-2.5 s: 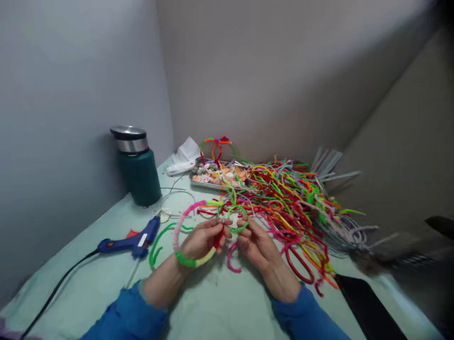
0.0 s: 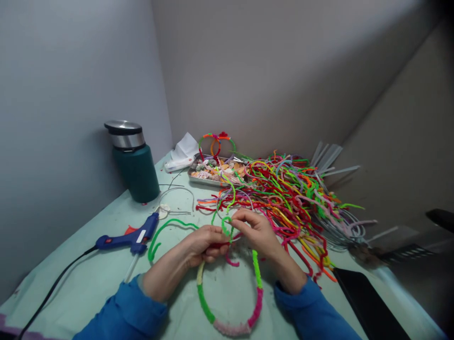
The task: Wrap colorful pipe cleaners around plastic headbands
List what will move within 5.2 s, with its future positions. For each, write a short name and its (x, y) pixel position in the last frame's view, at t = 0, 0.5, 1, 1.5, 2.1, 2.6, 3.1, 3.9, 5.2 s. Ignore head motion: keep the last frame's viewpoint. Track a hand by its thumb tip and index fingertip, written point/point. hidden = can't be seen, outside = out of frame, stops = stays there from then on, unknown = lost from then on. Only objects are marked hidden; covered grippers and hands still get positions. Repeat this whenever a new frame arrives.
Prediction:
multicolored fuzzy headband: (232, 331) (233, 328) (233, 329) (234, 304) (240, 284) (234, 297) (232, 297) (228, 293) (206, 337)
green pipe cleaner: (227, 222) (237, 225) (229, 228) (214, 272) (221, 263) (234, 263) (237, 262) (239, 245) (232, 233)
left hand: (232, 239)/(222, 245) (232, 240)/(221, 248) (228, 243)/(220, 247) (225, 228)/(213, 234) (226, 223)/(225, 224) (227, 224)/(226, 221) (224, 222)/(227, 220) (220, 220)/(221, 220) (234, 249)/(226, 253)
right hand: (233, 221)/(232, 226) (238, 223)/(234, 225) (229, 226)/(225, 229) (225, 246)/(221, 254) (228, 254)/(220, 254) (231, 261)/(229, 265) (231, 258)/(234, 260) (237, 247)/(239, 246) (237, 226)/(237, 230)

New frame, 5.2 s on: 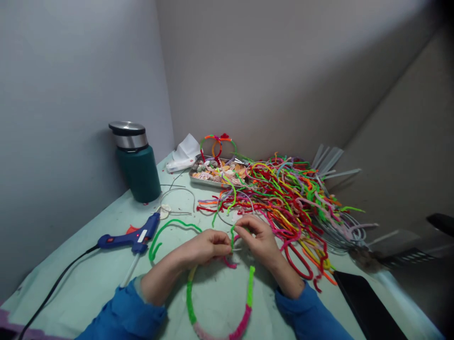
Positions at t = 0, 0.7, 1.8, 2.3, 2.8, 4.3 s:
multicolored fuzzy headband: (206, 337) (221, 312) (216, 312) (218, 329) (222, 314) (220, 311)
green pipe cleaner: (233, 234) (229, 255) (235, 232) (234, 233) (231, 240) (232, 233)
left hand: (235, 249)/(227, 254) (232, 237)/(227, 243) (229, 229)/(226, 240) (234, 243)/(231, 250) (230, 237)/(225, 240) (233, 233)/(228, 239)
right hand: (237, 227)/(237, 231) (237, 241)/(235, 246) (234, 227)/(237, 232) (235, 228)/(237, 230) (231, 244)/(226, 249) (233, 234)/(233, 235)

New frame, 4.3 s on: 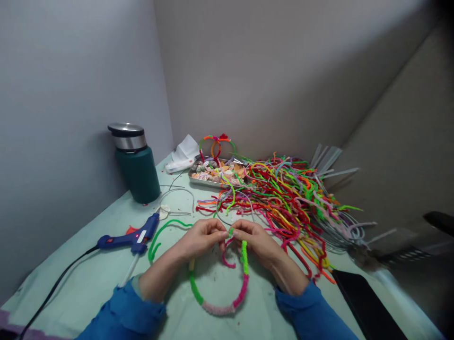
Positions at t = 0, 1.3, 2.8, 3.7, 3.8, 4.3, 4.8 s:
multicolored fuzzy headband: (219, 310) (209, 314) (184, 332) (222, 307) (225, 302) (222, 297) (223, 317)
green pipe cleaner: (231, 232) (239, 236) (233, 247) (226, 245) (224, 243) (220, 224) (228, 225)
left hand: (232, 233)/(227, 239) (228, 231)/(225, 236) (239, 264)/(232, 276) (227, 228)/(225, 234) (226, 226)/(223, 232) (223, 227)/(221, 229) (229, 236)/(229, 243)
right hand: (231, 234)/(232, 235) (240, 221)/(237, 228) (227, 229)/(229, 239) (246, 215)/(240, 215) (236, 221)/(232, 227) (223, 234)/(225, 240) (229, 220)/(231, 224)

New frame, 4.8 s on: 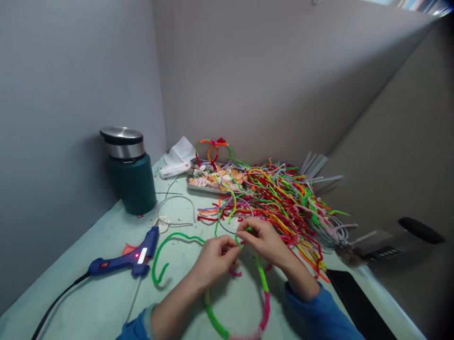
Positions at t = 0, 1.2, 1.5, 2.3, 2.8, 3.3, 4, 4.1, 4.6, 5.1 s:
multicolored fuzzy headband: (245, 338) (235, 322) (240, 331) (242, 325) (252, 339) outside (261, 334) (259, 330) (260, 328) (255, 327)
green pipe cleaner: (238, 238) (232, 252) (230, 246) (242, 255) (244, 249) (248, 249) (245, 245) stops
left hand: (240, 249)/(240, 257) (234, 252)/(237, 260) (234, 253)/(240, 257) (242, 249)/(239, 257) (242, 250)/(240, 257) (249, 252)/(248, 261) (250, 247)/(248, 249) (249, 246)/(245, 249) stops
right hand: (239, 233)/(241, 237) (231, 237)/(233, 243) (230, 243)/(229, 249) (247, 255)/(244, 258) (249, 253)/(247, 259) (253, 241)/(254, 244) (248, 244)/(249, 248) (250, 246)/(248, 249) (251, 247)/(252, 253) (251, 246)/(250, 249)

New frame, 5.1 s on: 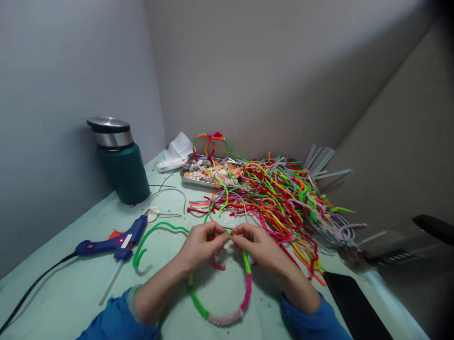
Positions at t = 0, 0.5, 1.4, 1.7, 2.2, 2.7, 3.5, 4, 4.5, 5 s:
multicolored fuzzy headband: (225, 320) (218, 331) (220, 328) (217, 338) outside (228, 324) (231, 325) (225, 339) outside (229, 329)
green pipe cleaner: (230, 236) (234, 235) (232, 235) (233, 240) (232, 241) (228, 233) (230, 237) (233, 243) (231, 248) (229, 236)
left hand: (230, 237)/(226, 240) (231, 240)/(227, 246) (231, 239)/(227, 244) (234, 246)/(232, 253) (237, 243)/(232, 248) (232, 232)/(229, 234) (231, 236)/(230, 237) (234, 243)/(230, 241) (235, 247)/(233, 250) (232, 237)/(229, 239)
right hand: (232, 238)/(232, 242) (235, 227)/(238, 239) (236, 232)/(237, 238) (234, 234)/(236, 240) (233, 235)/(230, 239) (234, 236)/(234, 239) (230, 240)/(230, 244) (231, 242)/(231, 243) (230, 240)/(231, 244) (236, 233)/(230, 234)

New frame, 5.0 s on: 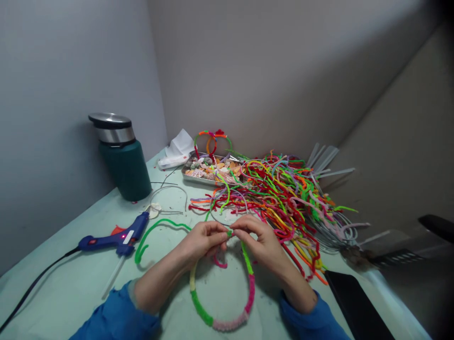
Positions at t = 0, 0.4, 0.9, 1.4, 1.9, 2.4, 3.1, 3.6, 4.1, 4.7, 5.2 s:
multicolored fuzzy headband: (230, 325) (231, 321) (233, 321) (235, 307) (233, 300) (237, 294) (238, 302) (242, 297) (242, 283) (226, 304) (223, 304)
green pipe cleaner: (230, 233) (228, 233) (223, 232) (223, 230) (223, 228) (223, 227) (215, 230) (213, 227) (223, 217) (228, 229) (229, 229)
left hand: (233, 234)/(231, 236) (231, 231)/(229, 234) (226, 220)/(222, 236) (228, 224)/(223, 235) (223, 224)/(221, 234) (224, 228)/(225, 233) (225, 229)/(226, 230) (229, 227)/(225, 227) (223, 218)/(221, 228) (228, 229)/(226, 234) (228, 231)/(225, 233)
right hand: (237, 230)/(231, 231) (234, 234)/(229, 238) (236, 226)/(232, 227) (230, 244)/(230, 231) (231, 236)/(239, 245) (231, 232)/(234, 244) (230, 237)/(226, 245) (234, 227)/(235, 240) (244, 217)/(239, 222) (234, 227)/(234, 232) (234, 227)/(234, 232)

